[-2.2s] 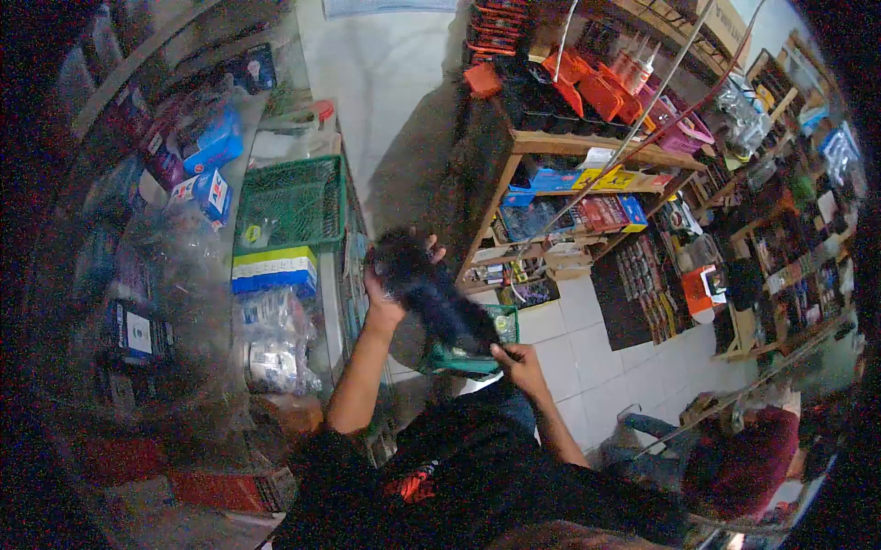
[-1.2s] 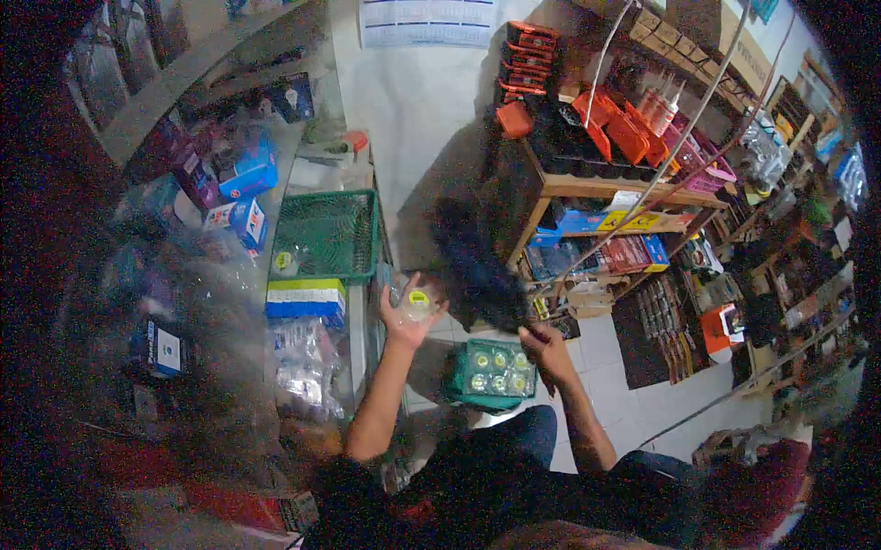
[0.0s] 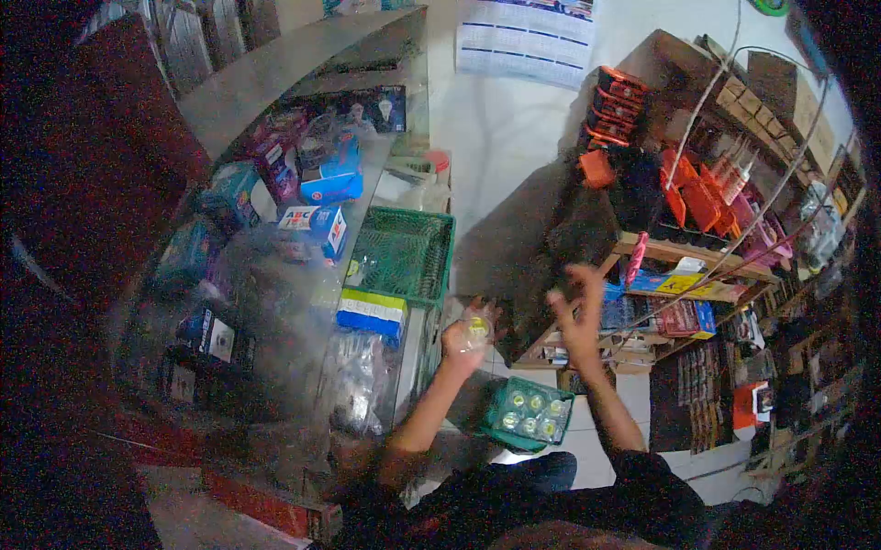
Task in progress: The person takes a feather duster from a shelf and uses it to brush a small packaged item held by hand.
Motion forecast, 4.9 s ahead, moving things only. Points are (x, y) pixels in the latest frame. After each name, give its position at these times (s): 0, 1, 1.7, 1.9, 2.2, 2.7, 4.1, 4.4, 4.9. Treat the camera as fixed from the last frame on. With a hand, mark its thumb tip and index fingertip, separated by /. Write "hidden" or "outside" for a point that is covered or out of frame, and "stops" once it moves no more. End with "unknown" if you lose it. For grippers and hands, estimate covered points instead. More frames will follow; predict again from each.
wrapped tape roll with yellow label: (476, 330) (389, 220) (358, 237) (366, 231) (374, 237) stops
wrapped tape roll with yellow label: (511, 419) (511, 419) (511, 419) (511, 419) (511, 419) (514, 420) (515, 379) (516, 358) (507, 339)
left hand: (465, 316)/(479, 299) (426, 303)/(454, 292) (427, 302)/(452, 295) (427, 301)/(452, 294) (427, 298)/(459, 295) (478, 307)/(484, 307) (517, 360)/(506, 356) (511, 347)/(512, 351) (497, 337)/(501, 334)
right hand: (556, 293)/(577, 269) (392, 223)/(403, 215) (363, 241)/(378, 232) (371, 220)/(382, 211) (521, 241)/(515, 236) (515, 415)/(526, 410) (517, 393)/(533, 362) (539, 357)/(564, 328) (645, 248)/(634, 243)

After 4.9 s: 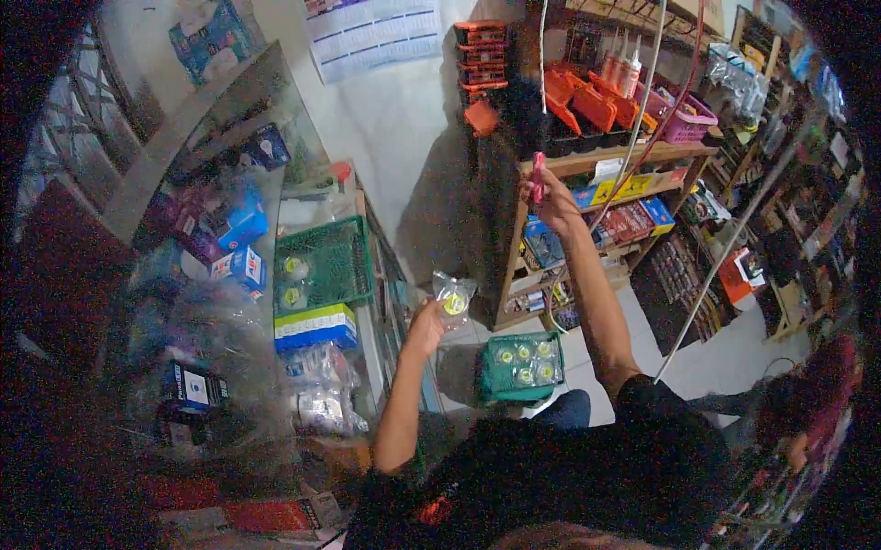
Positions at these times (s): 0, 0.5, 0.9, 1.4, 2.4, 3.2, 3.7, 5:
dark feather duster: (524, 121) (484, 256) (487, 300) (496, 324) (482, 312) (480, 296) (477, 292) (471, 290)
wrapped tape roll with yellow label: (453, 302) (437, 301) (451, 306) (439, 304) (416, 298) (422, 299) (417, 301) (414, 295)
left hand: (442, 304)/(445, 301) (422, 298)/(440, 287) (415, 295)/(440, 284) (416, 294)/(447, 281) (394, 295)/(422, 278) (388, 293)/(419, 276) stops
right hand: (542, 167)/(531, 167) (527, 327)/(523, 336) (546, 374)/(541, 383) (551, 388)/(556, 398) (545, 362)/(551, 375) (539, 352)/(550, 365) (536, 347)/(547, 360) (532, 343)/(541, 359)

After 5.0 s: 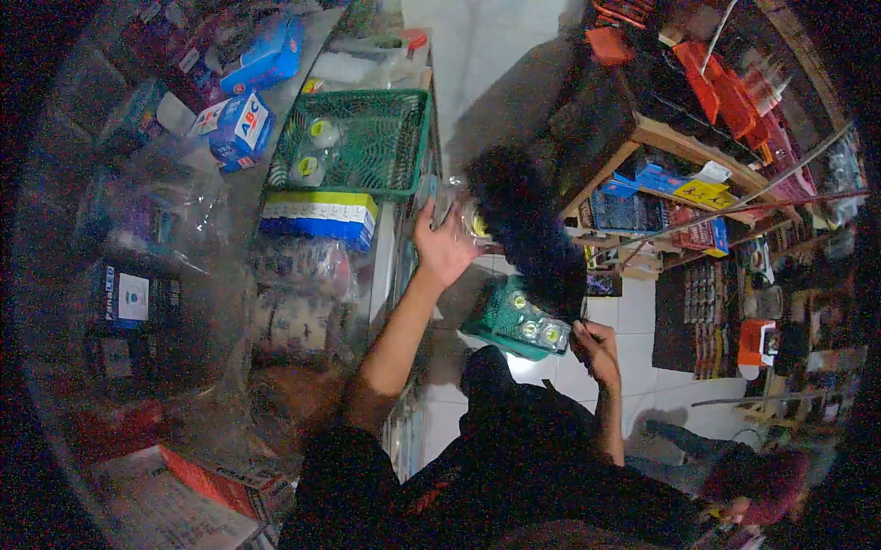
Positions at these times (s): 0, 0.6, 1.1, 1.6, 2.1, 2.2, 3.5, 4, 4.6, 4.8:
dark feather duster: (531, 231) (500, 252) (508, 249) (499, 256) (503, 255) (517, 238) (515, 244) (529, 242) stops

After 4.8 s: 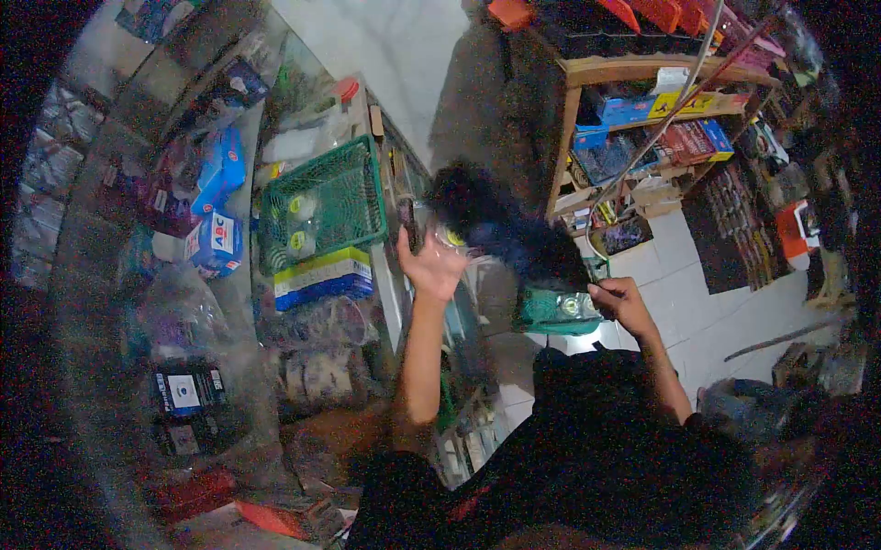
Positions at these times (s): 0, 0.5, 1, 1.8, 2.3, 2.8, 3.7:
dark feather duster: (507, 231) (510, 226) (515, 224) (506, 244) (506, 246) (518, 233) (507, 250)
wrapped tape roll with yellow label: (452, 236) (453, 234) (456, 238) hidden hidden (468, 244) hidden
left hand: (400, 229)/(441, 205) (402, 228)/(443, 200) (404, 230)/(446, 204) (411, 229)/(452, 208) (415, 227)/(459, 201) (415, 229)/(460, 207) (415, 220)/(444, 203)

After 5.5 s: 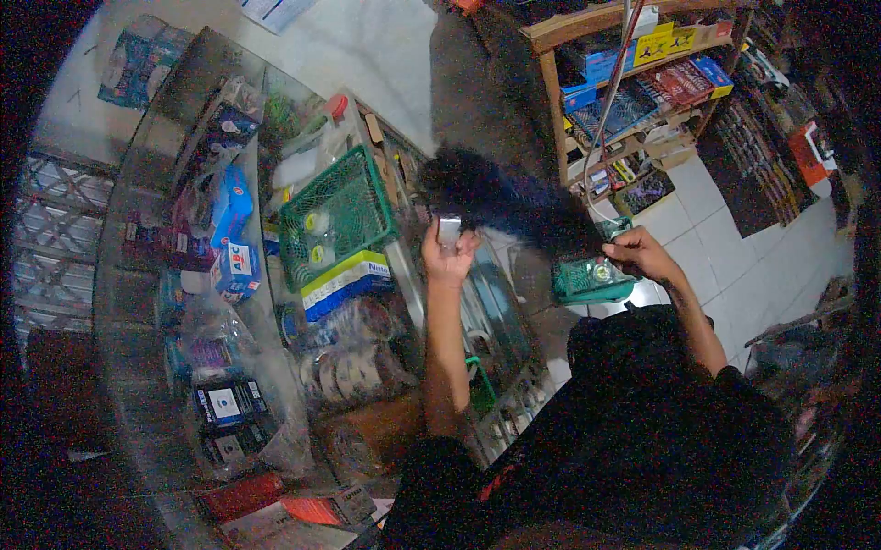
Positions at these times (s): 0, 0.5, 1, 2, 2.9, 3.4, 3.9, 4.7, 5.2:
dark feather duster: (512, 203) (516, 196) (519, 208) (526, 203) (505, 233) (530, 184) (506, 223) (517, 216) (521, 201)
wrapped tape roll with yellow label: (449, 231) (461, 231) (468, 229) (479, 228) (460, 222) (449, 218) (458, 218) (472, 218) (465, 215)
left hand: (424, 225)/(442, 215) (436, 228)/(454, 219) (464, 224)/(453, 208) (484, 226)/(476, 213) (467, 217)/(445, 205) (462, 219)/(445, 220) (462, 223)/(434, 216) (453, 211)/(458, 200) (447, 211)/(474, 207)
right hand: (606, 249)/(611, 266) (608, 248)/(618, 266) (611, 252)/(628, 268) (611, 245)/(619, 261) (600, 252)/(608, 266) (611, 239)/(611, 255) (600, 259)/(605, 270) (588, 263)/(591, 283) (595, 253)/(593, 273)

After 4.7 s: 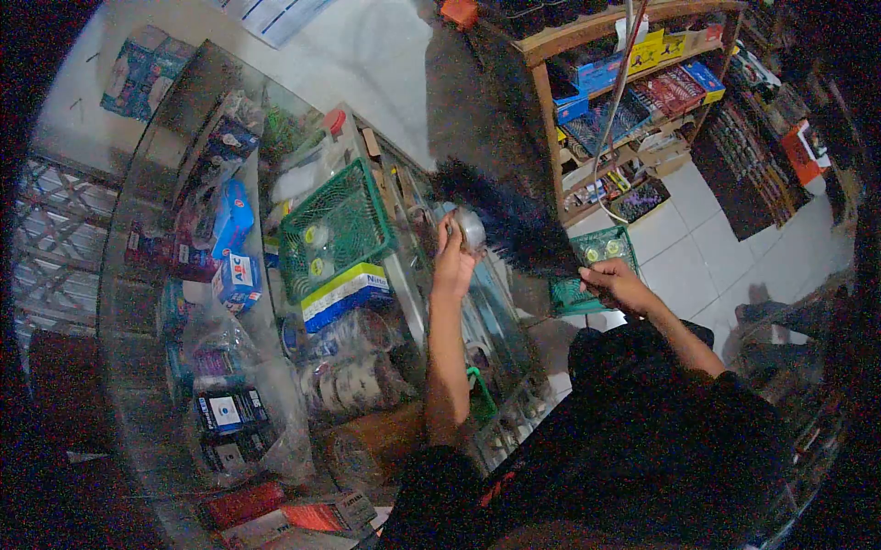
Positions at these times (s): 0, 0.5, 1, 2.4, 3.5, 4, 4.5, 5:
dark feather duster: (512, 227) (516, 212) (504, 224) (504, 232) (505, 229) (501, 236) (495, 254) (494, 244)
wrapped tape roll with yellow label: (468, 230) (461, 227) (440, 231) (434, 238) hidden hidden hidden hidden
left hand: (449, 223)/(455, 213) (443, 223)/(470, 219) (420, 225)/(440, 207) (404, 233)/(424, 210) (413, 231)/(426, 215) (410, 233)/(422, 222) (429, 229)/(446, 210) (419, 226)/(441, 204)
right hand: (583, 272)/(586, 292) (590, 262)/(588, 282) (594, 265)/(609, 282) (593, 264)/(598, 280) (597, 266)/(606, 283) (597, 268)/(610, 283) (591, 274)/(600, 288) (589, 270)/(603, 285)

